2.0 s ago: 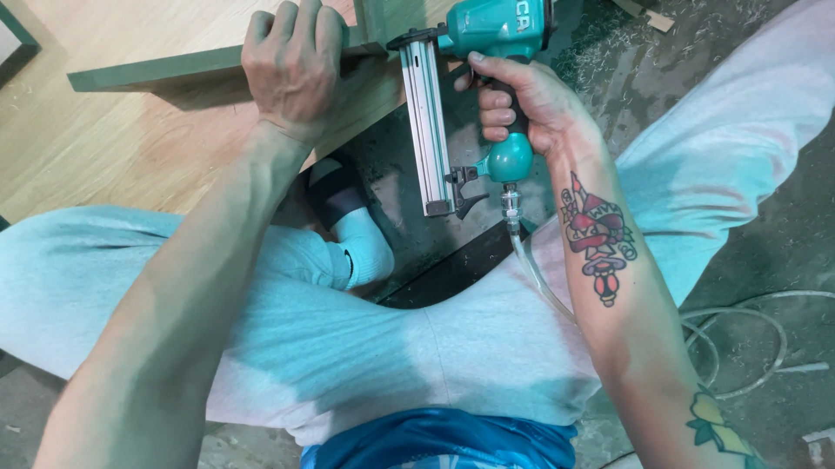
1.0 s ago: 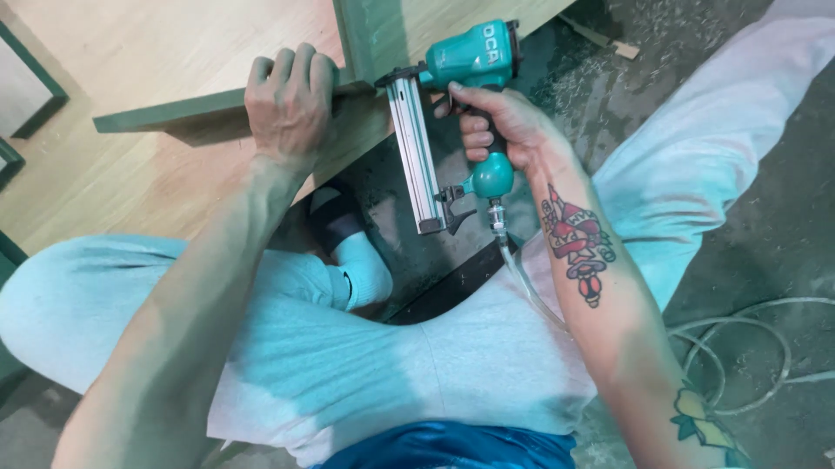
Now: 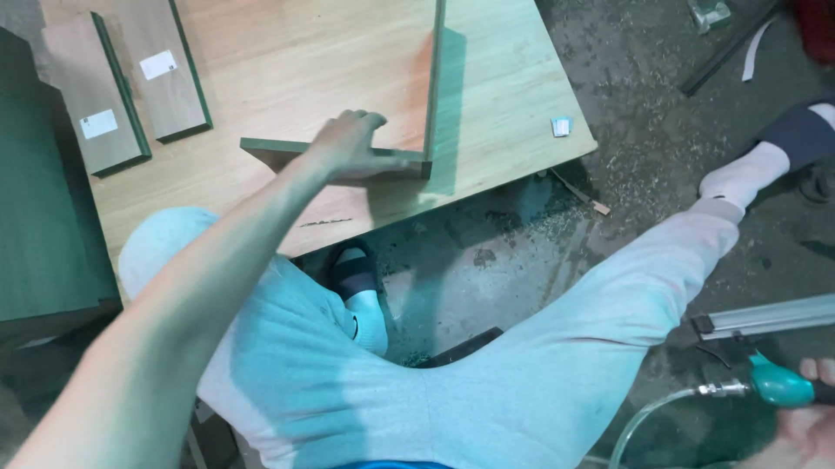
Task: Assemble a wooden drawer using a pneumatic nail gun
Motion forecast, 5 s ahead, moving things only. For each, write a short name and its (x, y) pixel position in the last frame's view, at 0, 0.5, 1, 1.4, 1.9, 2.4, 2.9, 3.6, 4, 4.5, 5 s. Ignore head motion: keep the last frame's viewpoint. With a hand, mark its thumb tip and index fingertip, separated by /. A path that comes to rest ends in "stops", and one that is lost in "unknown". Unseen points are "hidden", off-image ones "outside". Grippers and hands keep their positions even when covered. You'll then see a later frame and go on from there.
teal pneumatic nail gun: (783, 358) (718, 369) (554, 155) (495, 155) (499, 153) (508, 142) stops
L-shaped wooden drawer frame: (378, 156) (362, 153) (311, 143) (313, 138) (305, 155) (305, 155) (305, 155) (305, 155) (305, 155) (318, 155) (323, 147)
wooden drawer panel with white label: (163, 63) (163, 63) (163, 63) (163, 63) (163, 63) (163, 63) (160, 74) (324, 61) (401, 76) (421, 97) (424, 93)
wooden drawer panel with white label: (97, 96) (97, 96) (97, 96) (97, 96) (59, 97) (87, 115) (99, 114) stops
left hand: (403, 161)/(378, 120) (405, 117)/(410, 113) (293, 143)/(310, 127) (253, 114)/(254, 104) (141, 164)/(69, 161) (150, 183)/(79, 158) (213, 132)/(156, 115) (314, 120)/(311, 61) (404, 137)/(385, 106) (420, 156)/(418, 111) (416, 164)/(415, 161)
right hand: outside (672, 244)/(682, 227) (536, 194)/(512, 149) (468, 188)/(459, 141) (465, 187)/(467, 137) (462, 223)/(475, 186) (461, 252)/(474, 221) (429, 204)/(435, 158) (441, 229)/(461, 184) (403, 226)/(414, 206) (424, 196)/(429, 189)

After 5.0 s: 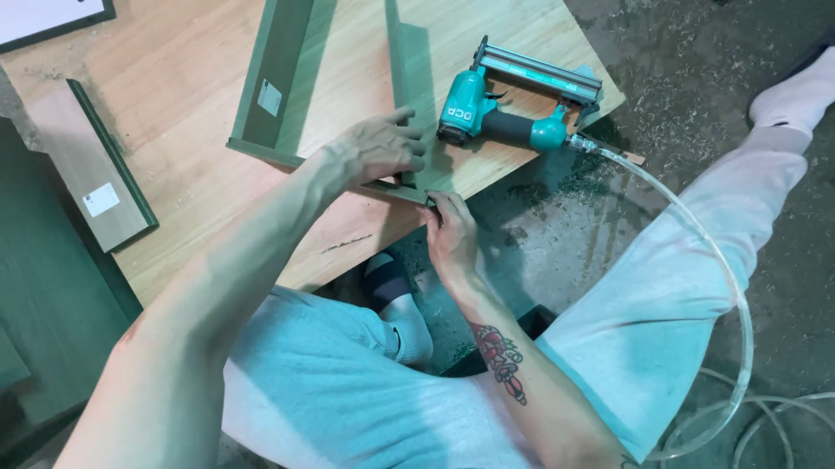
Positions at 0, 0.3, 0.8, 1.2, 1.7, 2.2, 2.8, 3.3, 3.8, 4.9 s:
teal pneumatic nail gun: (517, 107) (517, 107) (517, 107) (517, 107) (511, 116) (518, 122) (516, 191) (522, 196) (508, 195) (507, 199)
L-shaped wooden drawer frame: (307, 164) (294, 179) (346, 223) (355, 222) (369, 241) (372, 260) (359, 287) (351, 289) (355, 293) (353, 305)
wooden drawer panel with white label: (399, 85) (349, 90) (332, 113) (314, 128) (313, 107) (305, 118) (263, 94) (264, 80) (268, 78) (278, 93)
left hand: (408, 166)/(406, 164) (419, 178)/(405, 164) (404, 161)/(405, 147) (400, 151)/(395, 145) (397, 146)/(402, 142) (388, 159)/(392, 151) (377, 175)/(369, 177) (374, 167)/(361, 175) (373, 160)/(356, 177) (371, 185)/(364, 193)
right hand: (421, 205)/(425, 195) (429, 194)/(430, 186) (433, 165)/(434, 156) (419, 159)/(426, 146) (471, 164)/(480, 118) (492, 155)/(493, 103) (485, 197)/(468, 194) (495, 194)/(467, 193) (481, 192)/(463, 188) (470, 181)/(456, 179)

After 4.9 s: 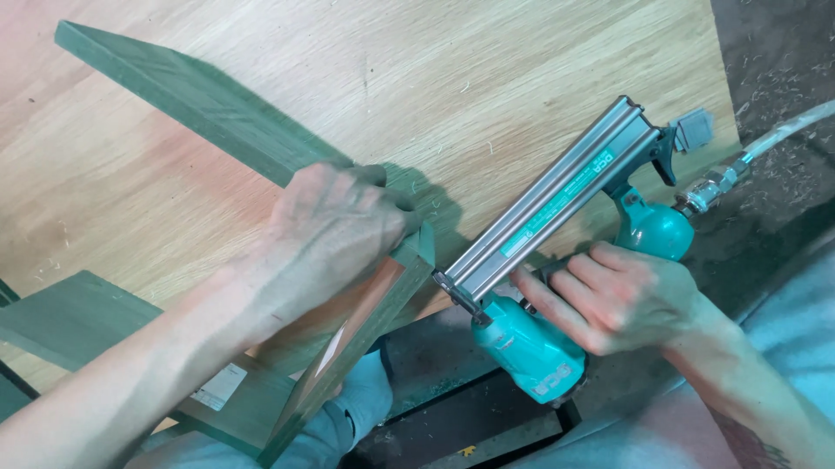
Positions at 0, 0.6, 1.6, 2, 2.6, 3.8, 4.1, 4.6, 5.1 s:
teal pneumatic nail gun: (561, 250) (572, 251) (568, 245) (570, 246) (576, 244) (583, 243) (585, 240) stops
L-shaped wooden drawer frame: (337, 354) (336, 356) (337, 360) (342, 360) (353, 360) (352, 358) stops
left hand: (384, 223)/(372, 234) (396, 221)/(387, 235) (397, 231)/(390, 237) (407, 231)/(427, 215) (390, 237)/(431, 221) (412, 226)/(419, 224) (411, 225)/(421, 223) (412, 228)/(419, 226) (424, 226)/(420, 233)
right hand: (541, 271)/(520, 261) (551, 275)/(522, 259) (548, 273)/(527, 263) (545, 276)/(530, 260) (546, 283)/(534, 266) (559, 279)/(533, 266) stops

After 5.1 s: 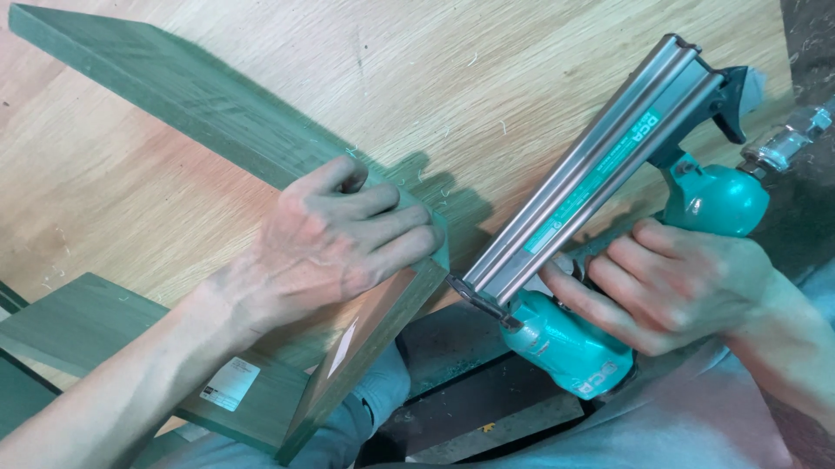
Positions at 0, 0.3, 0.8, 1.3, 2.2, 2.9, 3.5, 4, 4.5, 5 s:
teal pneumatic nail gun: (611, 224) (613, 227) (611, 227) (607, 226) (604, 226) (587, 225) (581, 228) (581, 228) (585, 231) (590, 237)
L-shaped wooden drawer frame: (352, 354) (353, 355) (351, 356) (346, 357) (355, 361) (365, 367) (360, 365) (359, 364) (365, 363) (369, 363)
wooden drawer panel with white label: (219, 112) (222, 112) (220, 113) (210, 116) (228, 109) (236, 132) (233, 127) (236, 125) (253, 121) (265, 117)
left hand: (427, 216)/(422, 223) (427, 215)/(421, 225) (427, 204)/(469, 177) (424, 203)/(459, 174) (402, 214)/(418, 210) (396, 248)/(412, 220) (387, 240)/(398, 231) (391, 246)/(409, 236) (396, 244)/(427, 231) (400, 240)/(435, 226)
right hand: (581, 268)/(547, 254) (583, 267)/(547, 256) (583, 264)/(548, 257) (577, 263)/(553, 257) (580, 259)/(556, 246) (565, 255)/(539, 242) (563, 255)/(534, 242) (562, 250)/(536, 242) (563, 261)/(539, 246) (570, 264)/(544, 249)

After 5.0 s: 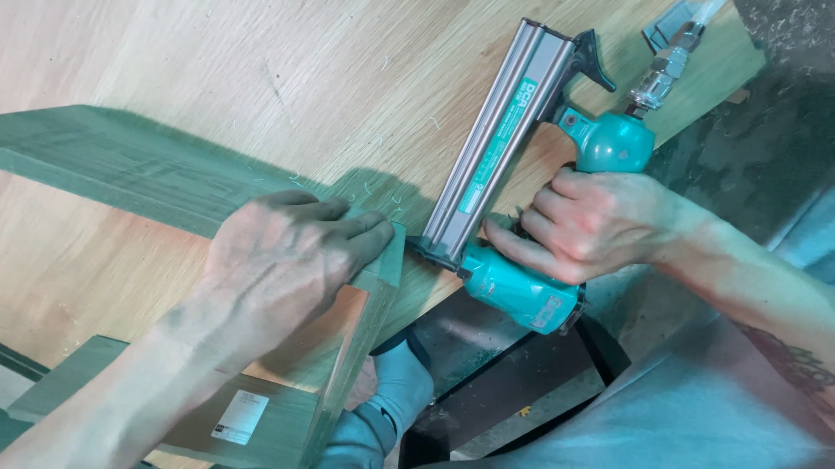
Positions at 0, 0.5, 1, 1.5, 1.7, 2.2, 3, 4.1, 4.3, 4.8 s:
left hand: (345, 244)/(374, 221) (350, 239)/(371, 224) (348, 244)/(368, 227) (346, 248)/(368, 224) (343, 248)/(374, 222) (347, 242)/(375, 219) (347, 239)/(371, 216) (344, 247)/(370, 220) (342, 244)/(371, 221) (337, 243)/(391, 184)
right hand: (523, 216)/(491, 209) (520, 219)/(489, 212) (518, 220)/(486, 210) (517, 216)/(487, 210) (516, 214)/(487, 209) (519, 213)/(489, 208) (517, 208)/(489, 207) (514, 215)/(486, 211) (514, 210)/(486, 209) (494, 220)/(496, 205)

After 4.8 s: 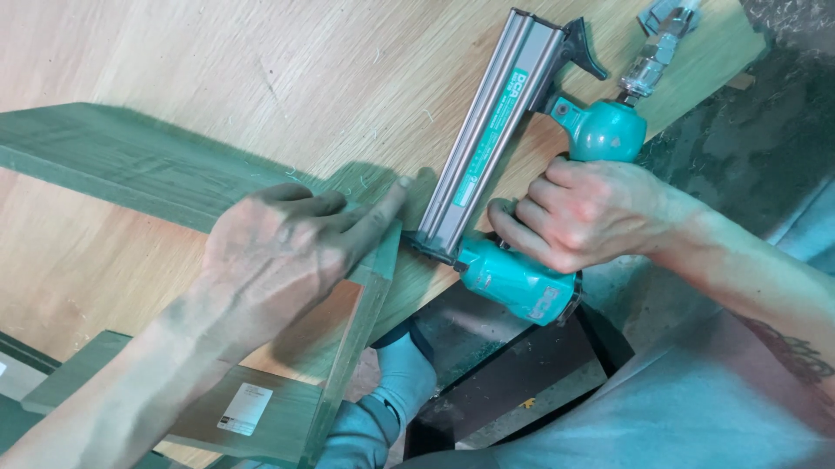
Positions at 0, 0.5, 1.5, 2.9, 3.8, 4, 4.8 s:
teal pneumatic nail gun: (526, 172) (527, 171) (542, 179) (549, 189) outside outside outside
L-shaped wooden drawer frame: (344, 360) (344, 360) (338, 351) (336, 351) (341, 352) (338, 351) (348, 218)
wooden drawer panel with white label: (172, 173) (171, 172) (192, 157) (182, 154) (186, 202) (200, 188) (94, 45)
left hand: (342, 234)/(395, 175) (345, 224)/(402, 164) (358, 224)/(379, 199) (358, 218)/(374, 195) (314, 240)/(301, 193) (277, 355)/(223, 293) (395, 200)/(391, 189)
right hand: (500, 211)/(502, 196) (504, 208)/(506, 195) (520, 208)/(487, 203) (522, 209)/(488, 203) (542, 8)/outside outside (400, 150)/(424, 76)

